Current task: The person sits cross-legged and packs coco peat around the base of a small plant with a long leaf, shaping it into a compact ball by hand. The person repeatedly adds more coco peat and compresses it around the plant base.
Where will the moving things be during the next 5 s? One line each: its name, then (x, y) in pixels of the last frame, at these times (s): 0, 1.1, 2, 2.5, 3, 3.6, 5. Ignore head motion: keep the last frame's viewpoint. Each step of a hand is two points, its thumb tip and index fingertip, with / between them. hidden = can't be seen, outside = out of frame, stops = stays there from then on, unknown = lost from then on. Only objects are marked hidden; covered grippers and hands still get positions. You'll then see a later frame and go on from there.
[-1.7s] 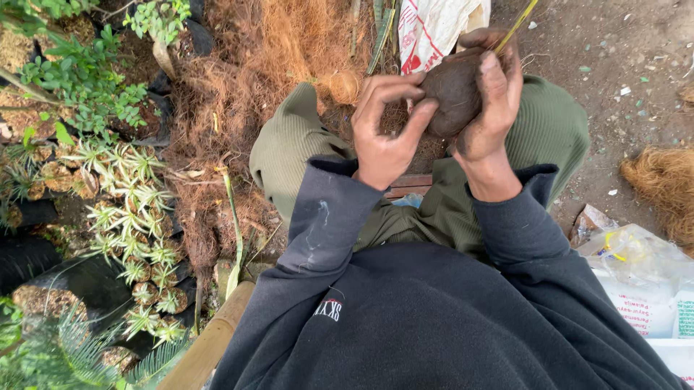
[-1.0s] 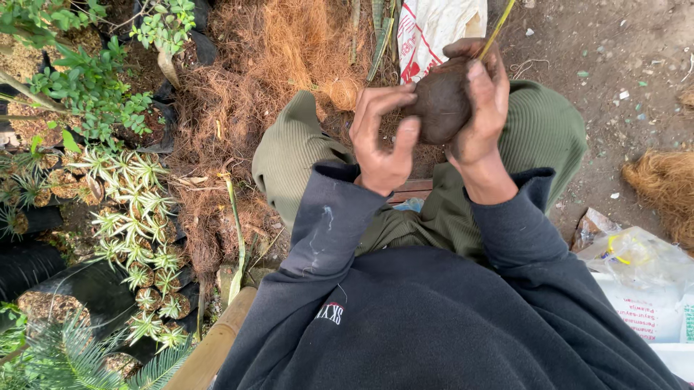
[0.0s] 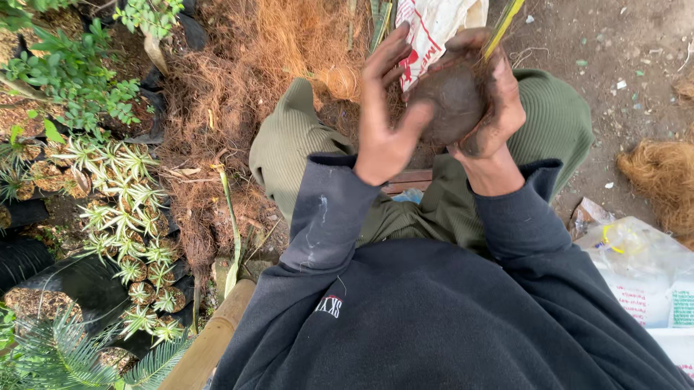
soil ball with long snake plant leaf: (451, 102) (414, 110) (422, 124) (419, 122) (406, 95) (412, 113) (384, 126)
left hand: (429, 105)/(400, 53) (375, 118)/(378, 55) (384, 98)/(400, 40) (449, 113)/(439, 91) (378, 70)/(403, 57) (375, 85)/(423, 86) (365, 91)/(401, 91)
right hand: (505, 64)/(462, 51) (494, 97)/(419, 64) (471, 98)/(430, 62) (490, 77)/(468, 40) (426, 107)/(442, 45) (464, 94)/(435, 59) (342, 177)/(364, 122)

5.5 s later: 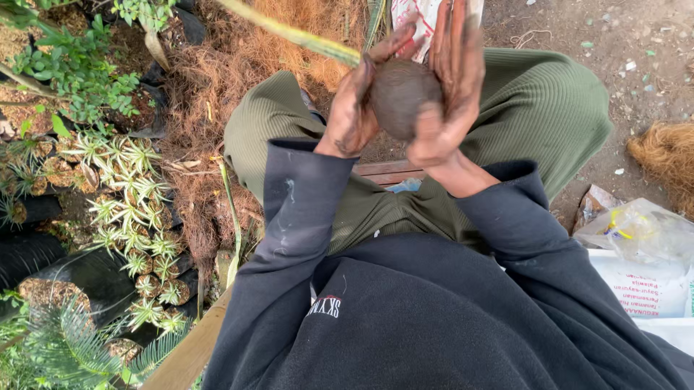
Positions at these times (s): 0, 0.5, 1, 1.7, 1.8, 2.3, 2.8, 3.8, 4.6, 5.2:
soil ball with long snake plant leaf: (404, 99) (405, 101) (397, 105) (371, 89) (378, 92) (392, 94) (389, 99) (385, 94) stops
left hand: (363, 62)/(401, 42) (357, 81)/(396, 51) (374, 77)/(396, 76) (333, 65)/(360, 62) (337, 64)/(363, 58) (360, 65)/(389, 65) (359, 64)/(387, 67) (356, 62)/(383, 66) (353, 66)/(381, 68) (350, 66)/(375, 66)
right hand: (419, 113)/(457, 33) (475, 64)/(445, 15) (450, 51)/(402, 28) (439, 43)/(443, 45) (434, 46)/(439, 49) (427, 54)/(433, 57) (438, 57)/(446, 58) (438, 74)/(441, 69) (435, 66)/(445, 71) (430, 67)/(443, 60)

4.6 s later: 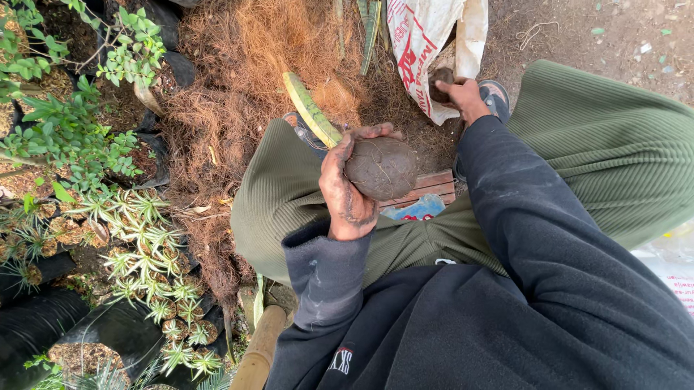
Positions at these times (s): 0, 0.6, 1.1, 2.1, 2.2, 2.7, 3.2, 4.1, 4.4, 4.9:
soil ball with long snake plant leaf: (381, 168) (378, 165) (379, 163) (397, 174) (394, 172) (384, 180) (381, 182) (380, 184) (378, 186) (379, 190)
clump of dark coco peat: (441, 83) (438, 72) (407, 39) (416, 70) (393, 97) (398, 123) (400, 130) (402, 140) (402, 150) (398, 156)
left hand: (345, 138)/(374, 135) (341, 139)/(368, 133) (343, 136)/(370, 132) (385, 132)/(375, 106) (380, 134)/(378, 111) (386, 142)/(386, 137) (382, 146)/(380, 136) (379, 146)/(380, 138) (382, 148)/(381, 135) (390, 153)/(388, 141)
right hand: (433, 78)/(444, 79) (427, 79)/(441, 68) (397, 44)/(407, 35) (436, 78)/(429, 46) (412, 110)/(415, 72) (402, 138)/(410, 109) (400, 163)/(401, 100) (393, 136)/(386, 125) (376, 139)/(373, 121) (398, 150)/(384, 123)

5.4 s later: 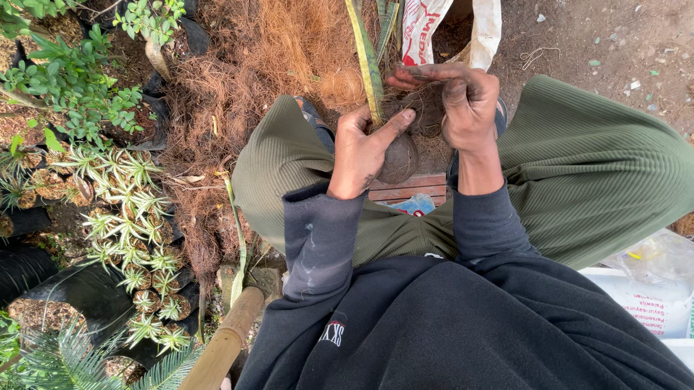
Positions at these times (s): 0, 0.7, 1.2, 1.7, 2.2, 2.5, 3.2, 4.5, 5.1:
soil ball with long snake plant leaf: (391, 154) (383, 139) (387, 142) (411, 143) (395, 88) (398, 58) (409, 75) (400, 103) (405, 105)
clump of dark coco peat: (424, 107) (453, 71) (402, 128) hidden hidden hidden hidden hidden hidden
left hand: (408, 115)/(408, 109) (339, 91)/(353, 81) (340, 93)/(367, 85) (314, 111)/(339, 56) (330, 36)/(379, 19) (337, 44)/(363, 5) (313, 44)/(363, 0) (347, 27)/(376, 17) (309, 16)/outside
right hand: (454, 87)/(424, 74) (486, 50)/(464, 23) (359, 168)/(403, 87) (388, 155)/(416, 100) (399, 133)/(429, 36) (394, 99)/(426, 2) (390, 104)/(419, 20) (378, 146)/(383, 72) (408, 110)/(393, 51)

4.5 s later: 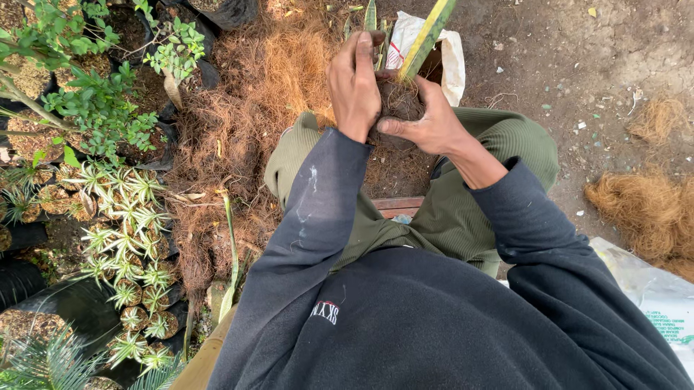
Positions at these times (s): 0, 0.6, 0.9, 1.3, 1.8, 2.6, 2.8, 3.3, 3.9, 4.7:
soil ball with long snake plant leaf: (399, 104) (404, 101) (407, 106) (403, 104) (404, 107) (408, 107) (408, 109) (402, 125) (407, 106) (409, 99)
left hand: (361, 40)/(381, 40) (332, 30)/(361, 15) (367, 54)/(394, 38) (363, 59)/(388, 42) (366, 60)/(391, 45) (375, 61)/(404, 51) (378, 61)/(406, 52) (385, 49)/(401, 43) (339, 46)/(347, 13) (362, 63)/(381, 36)
right hand: (381, 132)/(385, 80) (408, 99)/(394, 63) (405, 95)/(397, 66) (401, 113)/(405, 56) (398, 105)/(403, 62) (402, 98)/(409, 67) (399, 107)/(405, 66) (405, 114)/(395, 69) (419, 97)/(410, 47) (455, 77)/(419, 56)

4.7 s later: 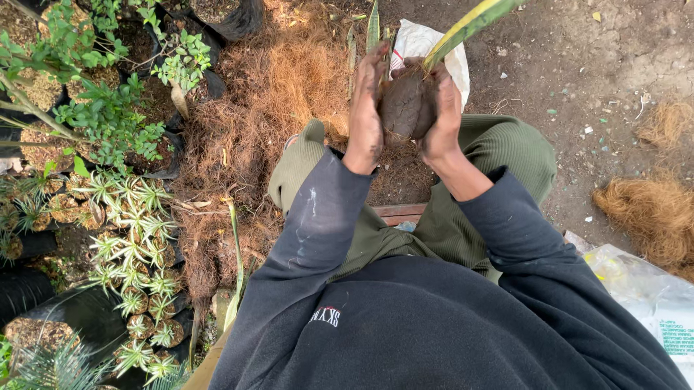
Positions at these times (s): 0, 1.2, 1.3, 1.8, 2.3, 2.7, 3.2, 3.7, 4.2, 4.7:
soil ball with long snake plant leaf: (408, 104) (410, 96) (406, 94) (411, 102) (416, 97) (411, 109) (412, 104) (427, 109) (418, 101) (420, 110)
left hand: (362, 69)/(380, 43) (352, 54)/(379, 41) (363, 56)/(394, 32) (376, 70)/(396, 49) (380, 80)/(390, 57) (370, 56)/(394, 49) (377, 73)/(383, 61) (368, 86)/(398, 63) (368, 104)/(385, 74) (372, 63)/(401, 45)
right hand: (452, 82)/(418, 62) (443, 56)/(439, 52) (444, 56)/(441, 50) (443, 73)/(429, 54) (434, 73)/(438, 54) (441, 67)/(429, 58) (427, 86)/(433, 62) (475, 69)/(449, 53) (461, 82)/(459, 60) (463, 68)/(441, 57)

